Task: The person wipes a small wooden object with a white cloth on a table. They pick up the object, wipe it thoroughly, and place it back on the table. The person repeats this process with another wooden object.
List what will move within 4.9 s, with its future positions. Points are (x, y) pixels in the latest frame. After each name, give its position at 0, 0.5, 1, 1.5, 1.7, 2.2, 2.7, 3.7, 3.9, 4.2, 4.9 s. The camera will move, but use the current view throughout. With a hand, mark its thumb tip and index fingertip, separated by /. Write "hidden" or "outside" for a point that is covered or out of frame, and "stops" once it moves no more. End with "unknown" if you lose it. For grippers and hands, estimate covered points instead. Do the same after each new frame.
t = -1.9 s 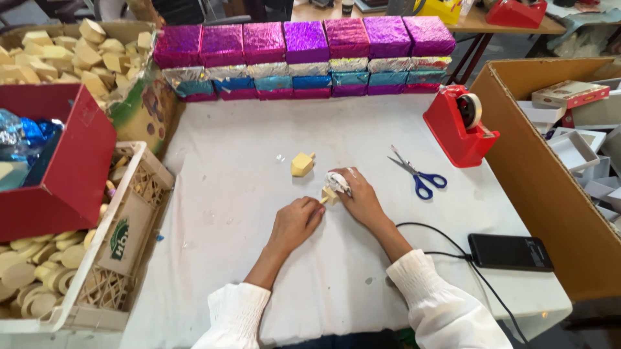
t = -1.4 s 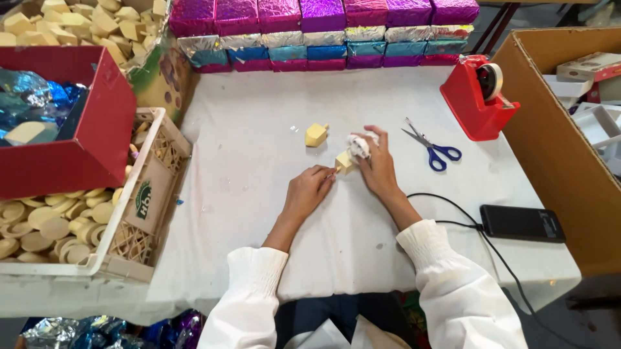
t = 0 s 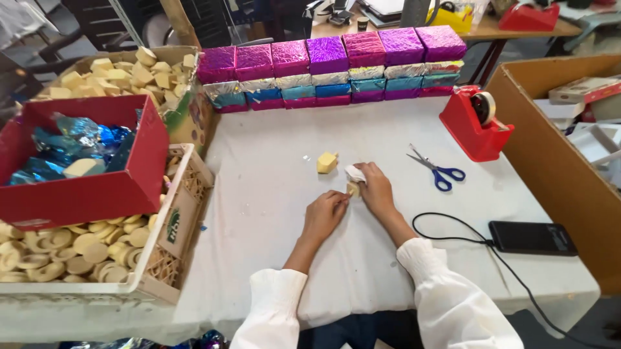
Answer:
white cloth: (355, 174) (359, 176) (360, 172) (371, 171) (357, 178) (362, 174) (369, 172) stops
left hand: (345, 202)/(347, 198) (344, 201)/(345, 193) (344, 203)/(345, 195) (345, 204)/(347, 196) (346, 204)/(347, 197) (346, 204)/(348, 196) (345, 204)/(346, 196) (489, 117)/(442, 58) (495, 102)/(462, 49) (360, 60)/(329, 45) (342, 193)/(336, 194)
right hand: (362, 182)/(357, 167) (360, 179)/(360, 165) (361, 180)/(361, 164) (368, 176)/(369, 163) (361, 181)/(362, 166) (363, 181)/(363, 165) (369, 177)/(370, 163) (360, 177)/(365, 169) (362, 177)/(366, 170) (363, 178)/(367, 169) (365, 173)/(376, 152)

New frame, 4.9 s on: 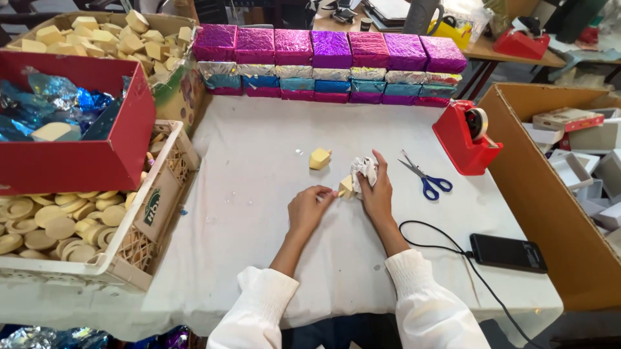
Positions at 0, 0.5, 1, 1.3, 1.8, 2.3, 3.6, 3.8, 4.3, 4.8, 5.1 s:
white cloth: (364, 172) (359, 173) (349, 176) (362, 173) (353, 175) (348, 178) (348, 184) (362, 175) (348, 178) (344, 179) (348, 177)
left hand: (334, 190)/(328, 190) (340, 195)/(336, 195) (344, 199)/(336, 198) (339, 196)/(336, 196) (334, 195)/(332, 195) (337, 195)/(332, 197) (339, 202)/(334, 201) (341, 199)/(337, 198) (336, 196)/(332, 196) stops
right hand: (359, 173)/(372, 153) (361, 181)/(356, 164) (351, 183)/(343, 166) (362, 178)/(359, 159) (355, 182)/(352, 165) (350, 183)/(346, 168) (347, 188)/(343, 176) (358, 180)/(358, 167) (350, 184)/(347, 169) stops

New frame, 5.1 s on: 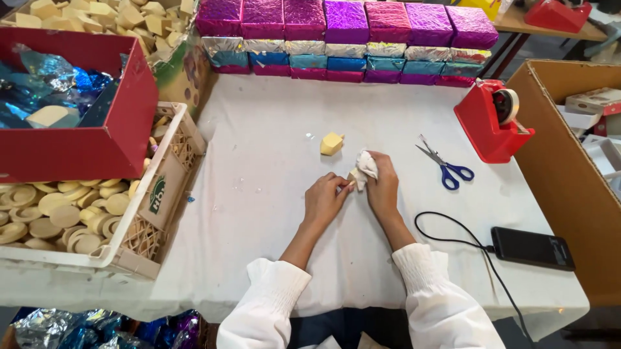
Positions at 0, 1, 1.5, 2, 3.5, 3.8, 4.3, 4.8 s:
small wooden spinning top: (355, 177) (360, 180) (360, 181) (358, 182) (358, 180) (361, 178) (363, 179) (368, 185)
white cloth: (366, 166) (370, 165) (366, 166) (366, 167) (367, 164) (378, 161) stops
right hand: (369, 170)/(367, 153) (373, 169)/(372, 154) (367, 170)/(365, 155) (369, 171)/(370, 158) (369, 173)/(367, 157) (375, 166)/(376, 153) stops

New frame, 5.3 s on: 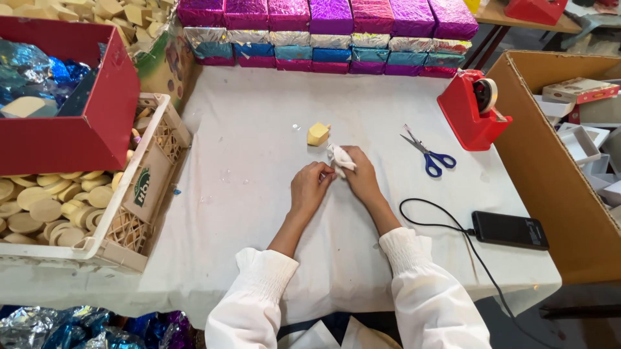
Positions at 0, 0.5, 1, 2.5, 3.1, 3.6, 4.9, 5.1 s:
white cloth: (341, 158) (356, 146) (354, 150) (342, 154) (344, 157) (341, 160) (340, 160) (355, 155)
left hand: (335, 175)/(329, 174) (333, 173)/(330, 168) (332, 172)/(329, 168) (335, 177)/(329, 156) (335, 175)/(329, 158) (334, 174)/(327, 152) (332, 179)/(321, 153) (330, 176)/(321, 153)
right hand: (342, 163)/(341, 146) (351, 152)/(355, 139) (353, 155)/(355, 142) (343, 159)/(342, 145) (346, 159)/(344, 147) (344, 163)/(343, 147) (341, 165)/(338, 149) (356, 159)/(354, 146)

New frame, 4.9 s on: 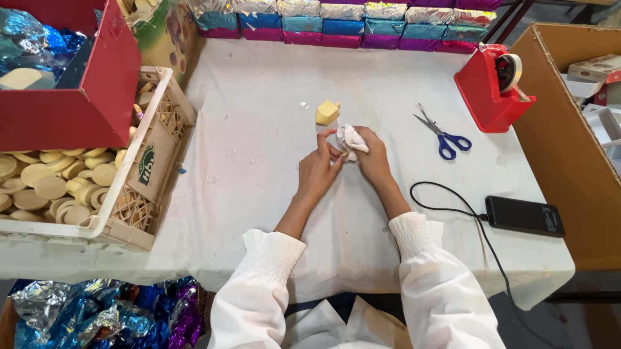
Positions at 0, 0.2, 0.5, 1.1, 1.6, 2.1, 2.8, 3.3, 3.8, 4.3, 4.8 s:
white cloth: (351, 141) (367, 136) (357, 143) (359, 141) (359, 143) (364, 138) (358, 140) (352, 143) (373, 134) (364, 136) (365, 137)
left hand: (343, 160)/(332, 132) (341, 157)/(332, 133) (344, 157)/(339, 137) (347, 158)/(345, 142) (348, 157)/(340, 136) (347, 158)/(335, 131) (346, 158)/(337, 131) (348, 158)/(339, 132) stops
right hand: (353, 145)/(350, 128) (368, 139)/(367, 126) (364, 144)/(363, 131) (361, 144)/(360, 129) (361, 147)/(359, 132) (365, 143)/(366, 126) (360, 144)/(359, 128) (360, 144)/(357, 129) (369, 139)/(369, 126) stops

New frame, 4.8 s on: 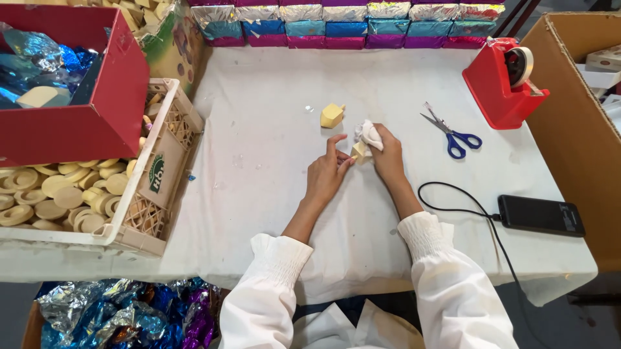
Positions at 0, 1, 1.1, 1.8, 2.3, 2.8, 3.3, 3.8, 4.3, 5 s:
white cloth: (369, 136) (372, 134) (376, 135) (368, 137) (374, 134) (383, 136) (376, 137) (373, 137) (370, 140) (371, 134)
left hand: (353, 160)/(343, 136) (347, 150)/(335, 147) (349, 151)/(338, 147) (353, 157)/(342, 148) (347, 151)/(332, 141) (361, 164)/(347, 147) (358, 165)/(344, 147) (353, 160)/(342, 146) (352, 154)/(335, 146) (351, 153)/(335, 147)
right hand: (369, 140)/(368, 126) (366, 133)/(366, 120) (365, 135)/(364, 124) (361, 140)/(363, 125) (367, 133)/(367, 121) (373, 130)/(371, 127) (362, 136)/(364, 129) (361, 137)/(361, 131) (378, 138)/(368, 125) (386, 133)/(364, 128)

